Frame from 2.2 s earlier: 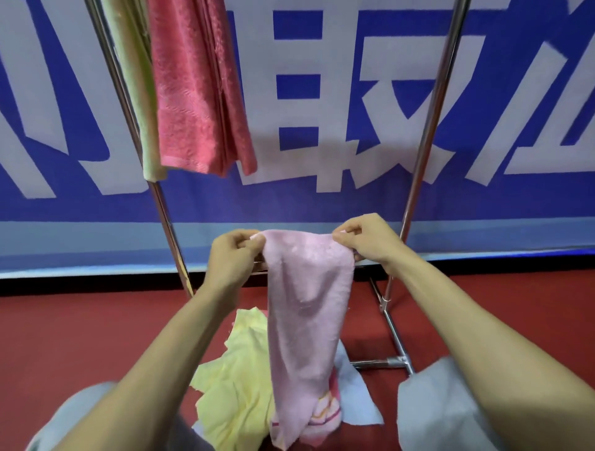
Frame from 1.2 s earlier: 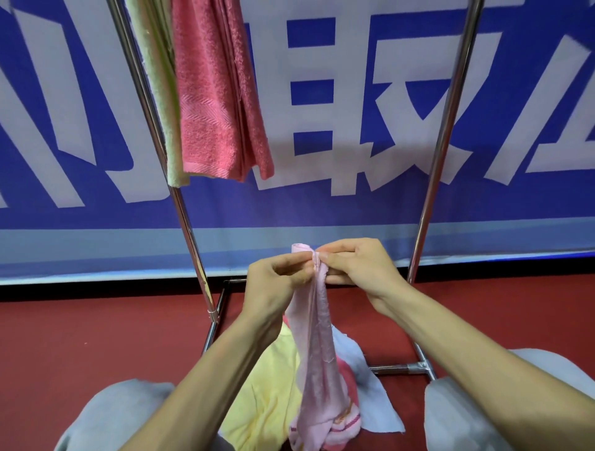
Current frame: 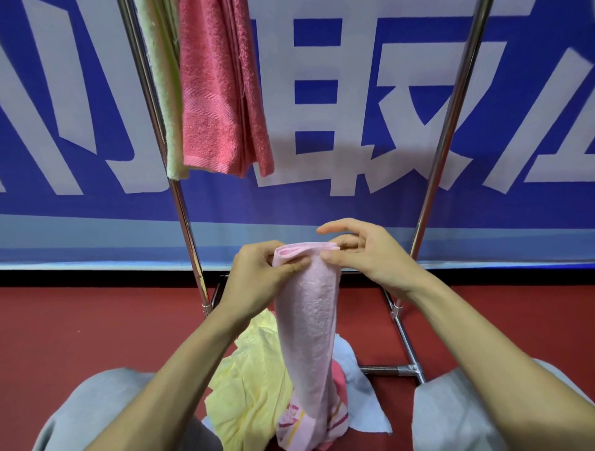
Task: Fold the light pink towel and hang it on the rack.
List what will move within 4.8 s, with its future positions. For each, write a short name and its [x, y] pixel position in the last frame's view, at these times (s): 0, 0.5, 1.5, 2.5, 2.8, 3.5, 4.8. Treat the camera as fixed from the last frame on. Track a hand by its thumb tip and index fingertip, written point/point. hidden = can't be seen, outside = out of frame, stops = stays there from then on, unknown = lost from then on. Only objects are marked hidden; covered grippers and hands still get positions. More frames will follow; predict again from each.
light pink striped towel: [308, 344] [312, 349] [310, 172] [306, 249] [312, 297] [289, 325] [299, 321]
left hand: [307, 258]/[300, 264] [298, 253]/[302, 265] outside [267, 46]/[279, 59] [288, 143]/[300, 149] [258, 230]/[263, 235] [265, 241]/[270, 248]
right hand: [322, 256]/[318, 233] [332, 252]/[327, 251] outside [322, 48]/[318, 52] [322, 148]/[312, 171] [306, 260]/[304, 257] [324, 235]/[305, 273]

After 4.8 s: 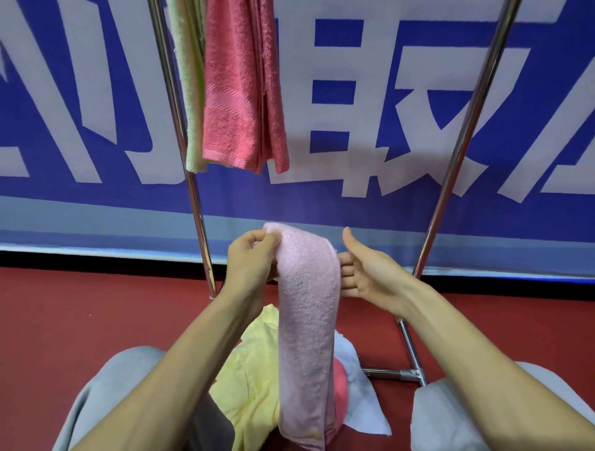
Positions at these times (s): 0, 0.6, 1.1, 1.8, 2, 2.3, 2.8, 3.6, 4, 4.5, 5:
light pink striped towel: [308, 316] [325, 304] [340, 305] [300, 296] [318, 284] [349, 286] [310, 295] [323, 287] [347, 296] [328, 276] [350, 195]
left hand: [278, 237]/[283, 243] [316, 241]/[324, 259] [330, 246]/[337, 254] [268, 228]/[268, 233] [286, 221]/[295, 243] [334, 264]/[335, 270] [305, 228]/[315, 236] [307, 238]/[294, 230] [332, 261]/[332, 276] [330, 223]/[339, 225] [325, 78]/[353, 73]
right hand: [336, 234]/[315, 270] [344, 231]/[338, 238] [371, 220]/[349, 250] [315, 264]/[317, 271] [330, 237]/[324, 241] [352, 223]/[346, 228] [355, 225]/[322, 256] [337, 235]/[332, 239] [350, 229]/[352, 239] [359, 239]/[362, 251] [371, 108]/[351, 133]

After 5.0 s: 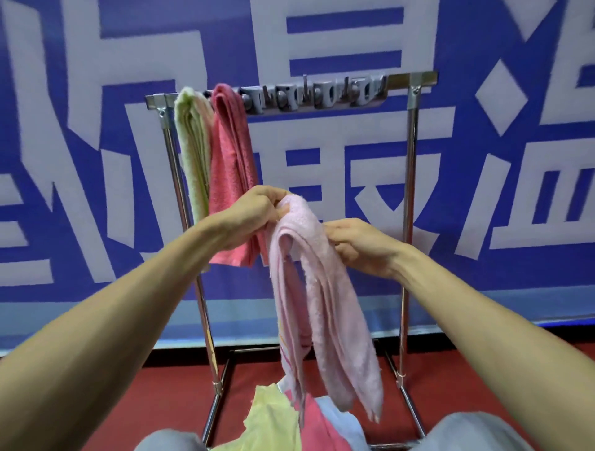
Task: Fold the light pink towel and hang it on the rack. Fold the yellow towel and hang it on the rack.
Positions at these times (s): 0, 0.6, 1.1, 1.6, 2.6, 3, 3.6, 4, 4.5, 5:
light pink striped towel: [314, 284] [297, 222] [285, 178] [279, 177] [272, 231] stops
yellow towel: [268, 423] [268, 423] [268, 423] [268, 423] [268, 423] [268, 423] [268, 423] [268, 423] outside [266, 448]
left hand: [283, 221]/[298, 221] [298, 152]/[307, 167] [261, 91]/[264, 97] [252, 87]/[252, 88] [273, 153]/[287, 149] [281, 162]/[289, 162] [288, 239]/[294, 241] [309, 374]/[313, 379] outside [286, 446]/[290, 444]
right hand: [314, 234]/[305, 249] [319, 120]/[308, 130] [289, 78]/[285, 81] [282, 95]/[285, 111] [316, 158]/[315, 158] [326, 164]/[327, 165] [308, 246]/[312, 249] [336, 373]/[343, 378] [329, 446]/[328, 445] [318, 427]/[316, 433]

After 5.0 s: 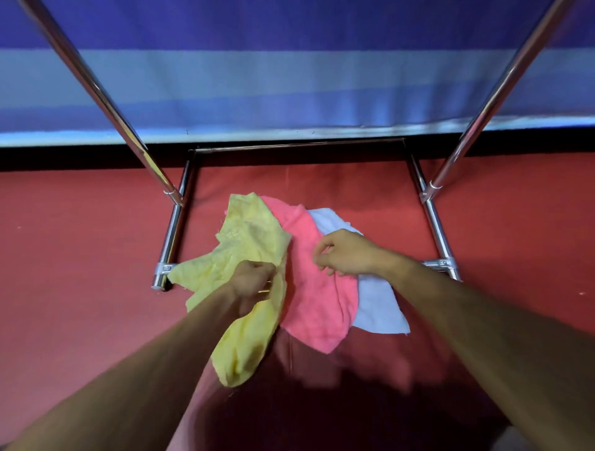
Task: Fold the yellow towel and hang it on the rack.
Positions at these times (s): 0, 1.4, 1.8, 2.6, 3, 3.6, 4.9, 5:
left hand: [272, 275]/[276, 275] [302, 160]/[330, 124] [319, 126]/[328, 145] [330, 251]/[296, 227] [279, 156]/[281, 185] outside/[23, 38] [286, 145]/[296, 149] [281, 145]/[302, 149]
right hand: [319, 260]/[314, 265] [325, 100]/[309, 111] [332, 160]/[346, 107] [323, 199]/[317, 215] [347, 155]/[350, 176] [337, 228]/[376, 238] [292, 211]/[274, 156] [320, 199]/[293, 154]

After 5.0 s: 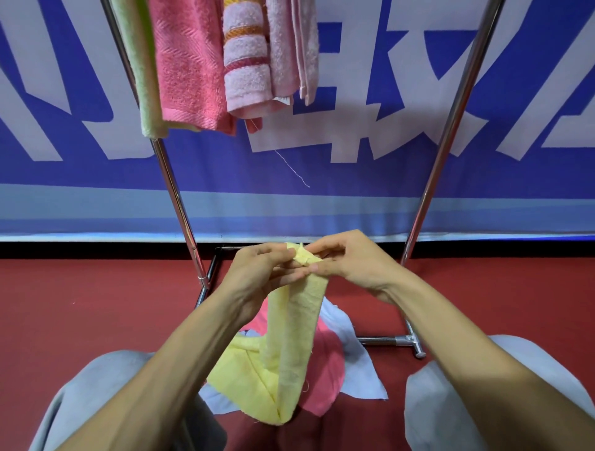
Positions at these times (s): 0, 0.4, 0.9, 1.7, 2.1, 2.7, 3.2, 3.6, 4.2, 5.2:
yellow towel: [284, 349] [288, 352] [291, 353] [285, 308] [286, 229] [324, 90] [295, 127] [310, 238] [308, 302] [306, 315]
left hand: [296, 253]/[303, 254] [310, 297]/[313, 257] [295, 283]/[264, 282] [256, 174]/[257, 180] outside outside outside [242, 60]/[243, 63] [275, 229]/[276, 234] [291, 239]/[304, 228]
right hand: [309, 271]/[300, 256] [324, 273]/[310, 259] [347, 272]/[349, 270] [359, 189]/[365, 177] [392, 7]/[400, 10] outside outside [371, 47]/[364, 55] [335, 217]/[332, 220] [314, 241]/[311, 237]

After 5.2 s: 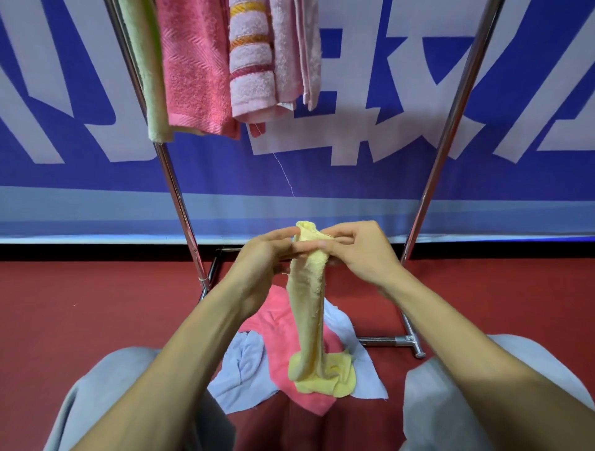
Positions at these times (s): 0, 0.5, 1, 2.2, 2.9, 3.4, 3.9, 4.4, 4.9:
yellow towel: [310, 316] [316, 319] [322, 325] [326, 94] [324, 187] [307, 261] [314, 285] [323, 286] [315, 295]
left hand: [294, 242]/[307, 231] [308, 265]/[307, 248] [311, 246]/[311, 252] outside outside [255, 117]/[262, 122] [270, 222]/[285, 226] [317, 251]/[319, 246] [291, 220]/[299, 228]
right hand: [316, 243]/[314, 240] [329, 246]/[324, 247] [341, 240]/[335, 241] outside outside/[340, 9] [330, 186]/[320, 184] [319, 223]/[319, 217] [343, 207]/[340, 210] [337, 219]/[307, 250]

